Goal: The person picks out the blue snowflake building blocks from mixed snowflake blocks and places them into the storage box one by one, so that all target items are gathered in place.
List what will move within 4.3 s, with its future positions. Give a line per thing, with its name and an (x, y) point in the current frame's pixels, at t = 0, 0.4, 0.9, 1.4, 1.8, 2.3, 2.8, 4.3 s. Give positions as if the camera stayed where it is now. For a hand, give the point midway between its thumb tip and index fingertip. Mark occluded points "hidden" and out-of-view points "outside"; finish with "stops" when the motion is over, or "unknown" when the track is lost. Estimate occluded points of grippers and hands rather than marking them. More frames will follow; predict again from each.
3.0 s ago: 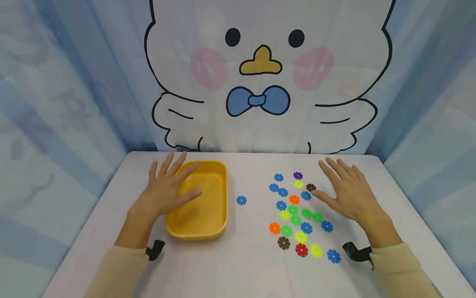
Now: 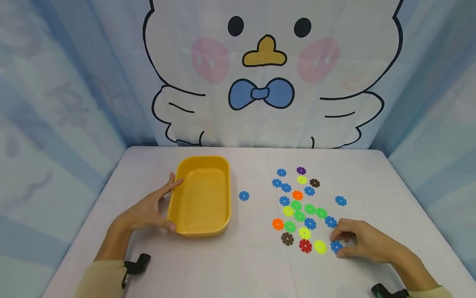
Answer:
blue snowflake block: (337, 247) (337, 243) (335, 240) (333, 240) (333, 239) (333, 239) (326, 221) (265, 175)
right hand: (332, 246) (332, 242) (330, 240) (328, 240) (325, 238) (327, 241) (321, 224) (262, 179)

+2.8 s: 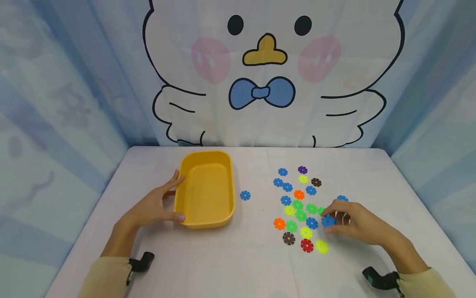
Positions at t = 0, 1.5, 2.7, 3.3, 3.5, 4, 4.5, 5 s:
blue snowflake block: (328, 221) (266, 175) (218, 158) (206, 150) (202, 150) (197, 153) (198, 159) (196, 167)
right hand: (323, 223) (263, 179) (218, 160) (204, 154) (200, 152) (196, 155) (196, 162) (194, 170)

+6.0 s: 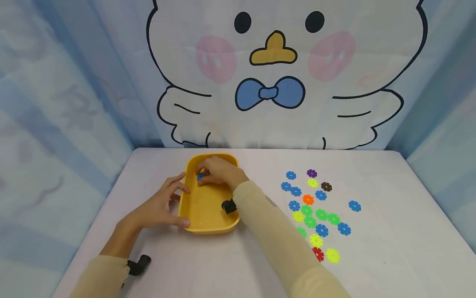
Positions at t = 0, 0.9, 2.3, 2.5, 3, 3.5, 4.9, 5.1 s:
right hand: (199, 179) (203, 179) (287, 198) (298, 199) (316, 203) (322, 202) (337, 213) (339, 215)

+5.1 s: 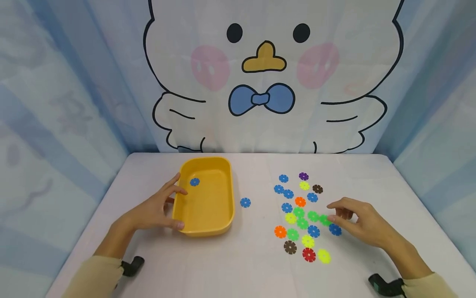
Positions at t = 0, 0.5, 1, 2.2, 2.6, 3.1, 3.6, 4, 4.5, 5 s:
right hand: (329, 215) (330, 222) (332, 225) (333, 231) (333, 231) (336, 232) (338, 235) (335, 231) (336, 233) (331, 224)

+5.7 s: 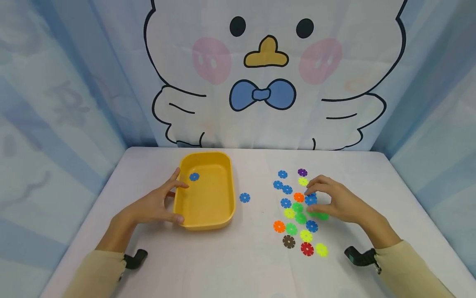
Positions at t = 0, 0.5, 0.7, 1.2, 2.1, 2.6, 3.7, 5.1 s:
blue snowflake block: (311, 199) (289, 190) (283, 189) (264, 180) (233, 174) (221, 171) (207, 167) (196, 179)
right hand: (306, 203) (286, 195) (278, 192) (260, 185) (230, 178) (219, 174) (205, 168) (193, 183)

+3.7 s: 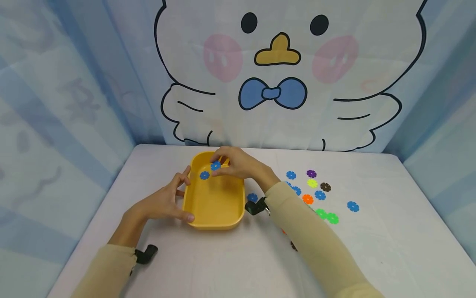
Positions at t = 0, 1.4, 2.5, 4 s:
blue snowflake block: (216, 166) (203, 178) (203, 181) (205, 183)
right hand: (213, 168) (201, 183) (203, 181) (251, 185)

